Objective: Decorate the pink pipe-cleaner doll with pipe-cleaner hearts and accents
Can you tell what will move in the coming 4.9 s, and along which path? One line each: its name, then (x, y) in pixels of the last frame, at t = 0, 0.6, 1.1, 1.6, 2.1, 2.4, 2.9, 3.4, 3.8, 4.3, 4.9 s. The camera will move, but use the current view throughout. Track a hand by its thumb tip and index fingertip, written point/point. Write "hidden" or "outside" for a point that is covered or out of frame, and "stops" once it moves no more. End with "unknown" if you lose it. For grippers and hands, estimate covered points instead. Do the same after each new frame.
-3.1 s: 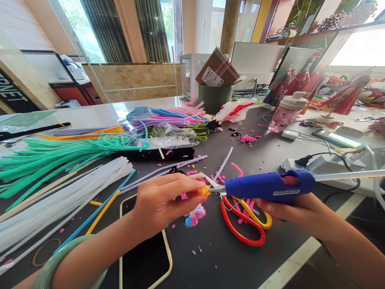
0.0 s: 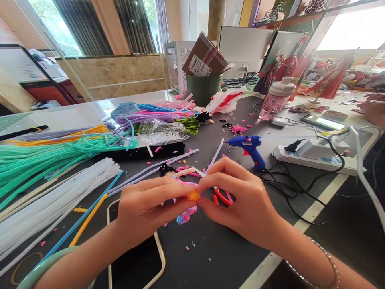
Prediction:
left hand: (193, 198)/(199, 196) (195, 201)/(199, 198) (195, 204)/(199, 198) (196, 201)/(200, 197) (194, 200)/(199, 193) (198, 200)/(202, 183) (194, 194)/(194, 196) (193, 191)/(192, 197) (193, 190)/(192, 197) (193, 190)/(194, 197) (190, 196)/(197, 200)
right hand: (200, 193)/(195, 196) (202, 193)/(197, 200) (204, 193)/(197, 199) (204, 192)/(197, 199) (204, 191)/(199, 199) (205, 188)/(200, 194) (203, 188)/(200, 193) (215, 186)/(217, 174) (198, 195)/(196, 187) (197, 191)/(196, 190) (202, 192)/(200, 201)

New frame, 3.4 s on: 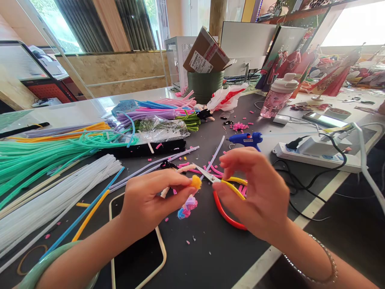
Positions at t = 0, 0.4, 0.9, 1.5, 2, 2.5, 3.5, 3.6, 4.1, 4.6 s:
small yellow pipe-cleaner heart: (196, 183) (196, 182) (197, 183) (197, 186) (199, 194) (199, 190) stops
left hand: (194, 185)/(193, 191) (194, 184)/(193, 191) (195, 185)/(195, 191) (191, 190)/(198, 194) (184, 229)/(208, 223) (195, 200)/(192, 196) (193, 196)/(197, 197) (192, 196)/(198, 197) (192, 196)/(200, 197) (194, 194)/(201, 194)
right hand: (216, 180)/(218, 168) (199, 189)/(198, 181) (198, 186)/(197, 184) (203, 186)/(201, 195) (204, 197)/(204, 206) (205, 192)/(206, 200) (200, 190)/(200, 197) (201, 189)/(202, 197) (204, 186)/(203, 196) (203, 184)/(202, 196)

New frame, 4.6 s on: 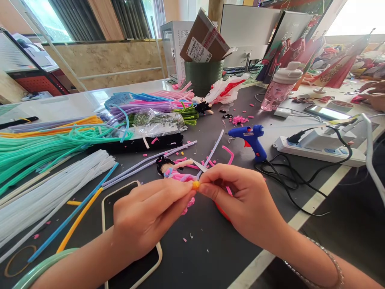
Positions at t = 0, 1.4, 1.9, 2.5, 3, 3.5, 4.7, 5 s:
right hand: (199, 182)/(198, 195) (198, 182)/(195, 193) (198, 183)/(195, 192) (197, 185)/(195, 193) (195, 184)/(192, 196) (194, 185)/(191, 195) (201, 182)/(189, 190) (202, 182)/(189, 190)

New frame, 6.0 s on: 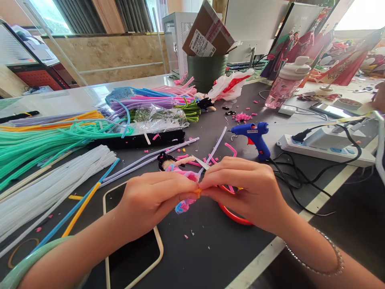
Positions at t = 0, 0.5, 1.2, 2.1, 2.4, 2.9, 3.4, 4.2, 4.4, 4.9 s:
small yellow pipe-cleaner heart: (198, 193) (197, 189) (197, 183) (193, 180) (193, 181) (192, 184) (193, 182) stops
left hand: (191, 193)/(204, 194) (189, 186)/(202, 182) (199, 192)/(202, 185) (195, 185)/(197, 184) (194, 185)/(199, 187) (187, 179)/(197, 190) (193, 187)/(199, 188) (197, 190)/(200, 173) (199, 189)/(200, 181) (194, 190)/(200, 183)
right hand: (200, 187)/(200, 197) (204, 185)/(203, 195) (204, 181)/(203, 193) (207, 182)/(198, 194) (205, 183)/(196, 194) (204, 182)/(196, 193) (204, 181)/(196, 193) (204, 178)/(199, 189) stops

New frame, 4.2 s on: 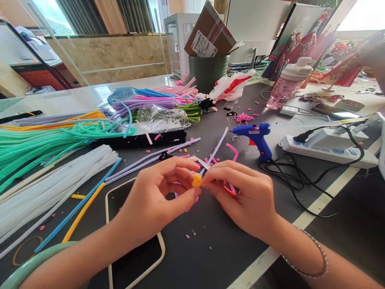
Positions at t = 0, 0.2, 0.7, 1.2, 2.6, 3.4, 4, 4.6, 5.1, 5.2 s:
blue hot glue gun: (257, 134) (257, 134) (257, 134) (257, 134) (261, 130) (265, 140) (275, 162) (267, 166) stops
small yellow pipe-cleaner heart: (197, 181) (198, 180) (198, 183) (193, 180) (183, 180) (180, 175) stops
left hand: (199, 190)/(202, 174) (201, 189)/(203, 181) (196, 190)/(203, 183) (193, 187)/(197, 182) (184, 187)/(188, 184) (180, 183)/(183, 177) (179, 184)/(183, 179) stops
right hand: (206, 178)/(202, 189) (205, 179)/(202, 187) (204, 180)/(202, 189) (215, 171)/(214, 173) (252, 140)/(249, 142) unknown

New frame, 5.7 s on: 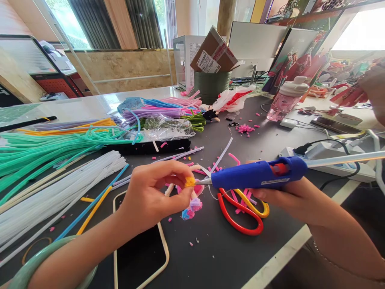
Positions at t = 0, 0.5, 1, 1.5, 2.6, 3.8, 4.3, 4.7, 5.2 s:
blue hot glue gun: (265, 174) (268, 173) (268, 174) (267, 174) (270, 174) (268, 175) (306, 130) (269, 146) (270, 145)
small yellow pipe-cleaner heart: (190, 182) (191, 183) (192, 183) (192, 183) (194, 182) (195, 181) (183, 172) (178, 172) (181, 180)
left hand: (189, 189)/(195, 186) (190, 190)/(194, 186) (191, 190)/(195, 188) (192, 189)/(197, 186) (191, 181)/(195, 184) (191, 183)/(196, 183) (184, 178)/(183, 174) (183, 175)/(177, 173) (172, 175)/(181, 180)
right hand: (245, 196)/(241, 189) (248, 195)/(242, 188) (248, 195)/(239, 187) (248, 195)/(242, 190) (248, 196)/(242, 187) (249, 195)/(245, 189) (279, 133)/(290, 152) (258, 149)/(265, 159) (259, 149)/(265, 158)

